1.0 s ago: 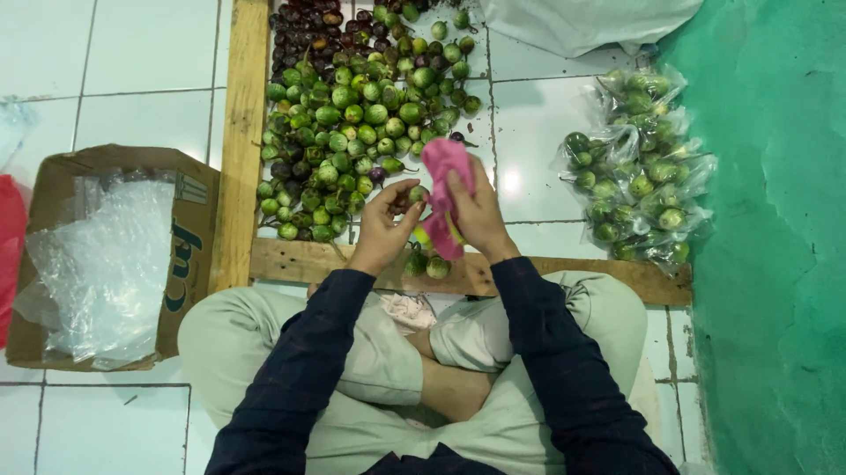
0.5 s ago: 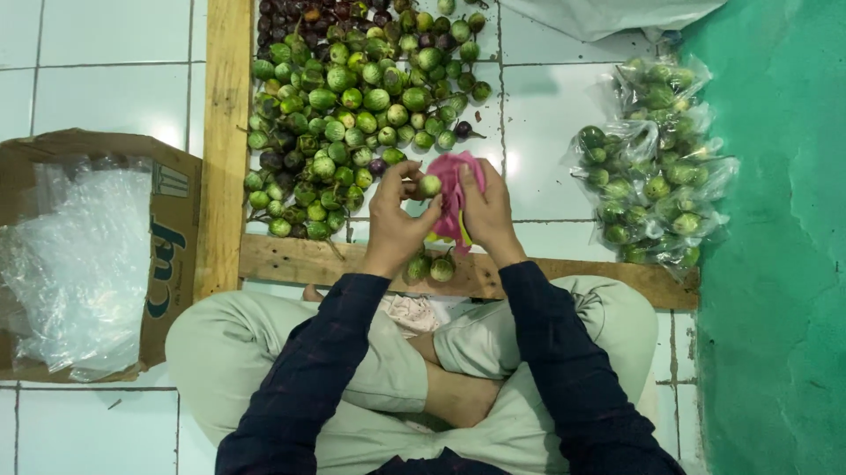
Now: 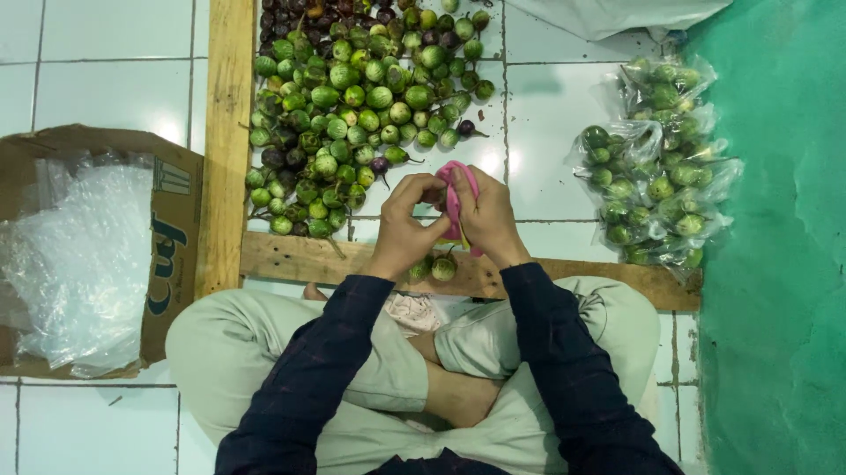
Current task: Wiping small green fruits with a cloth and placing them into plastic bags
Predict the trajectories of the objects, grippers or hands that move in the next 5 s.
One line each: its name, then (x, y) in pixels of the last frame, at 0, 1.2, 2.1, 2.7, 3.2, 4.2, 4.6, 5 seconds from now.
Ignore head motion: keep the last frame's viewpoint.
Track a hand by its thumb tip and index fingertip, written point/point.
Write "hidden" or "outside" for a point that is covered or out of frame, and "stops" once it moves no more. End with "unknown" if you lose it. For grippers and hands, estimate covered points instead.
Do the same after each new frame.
pink cloth: (456, 195) (467, 172) (436, 182) (504, 183) (491, 198) (485, 199) (486, 200) (499, 219)
small round green fruit: (440, 198) (440, 189) (449, 222) (455, 245) (462, 284) (459, 277) (450, 283) (440, 290)
left hand: (447, 211)/(446, 184) (440, 193)/(433, 185) (422, 184)/(431, 189) (463, 247)/(448, 233) (475, 284)/(453, 268) (467, 277)/(457, 259) (458, 266)/(446, 252) (351, 257)/(342, 257)
right hand: (447, 164)/(448, 196) (477, 155)/(472, 175) (430, 205)/(431, 183) (497, 176)/(500, 177) (484, 217)/(501, 193) (476, 238)/(502, 198) (477, 223)/(496, 191) (377, 256)/(373, 233)

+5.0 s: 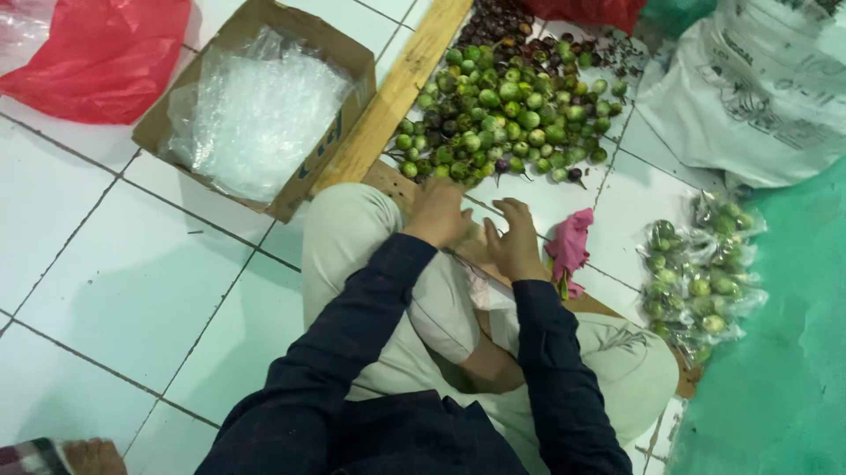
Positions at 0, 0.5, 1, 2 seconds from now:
left hand: (471, 209)/(458, 207) (301, 119)/(291, 112) (280, 130)/(278, 122) (539, 199)/(537, 185)
right hand: (487, 219)/(493, 201) (328, 151)/(323, 137) (309, 157)/(312, 149) (532, 186)/(537, 181)

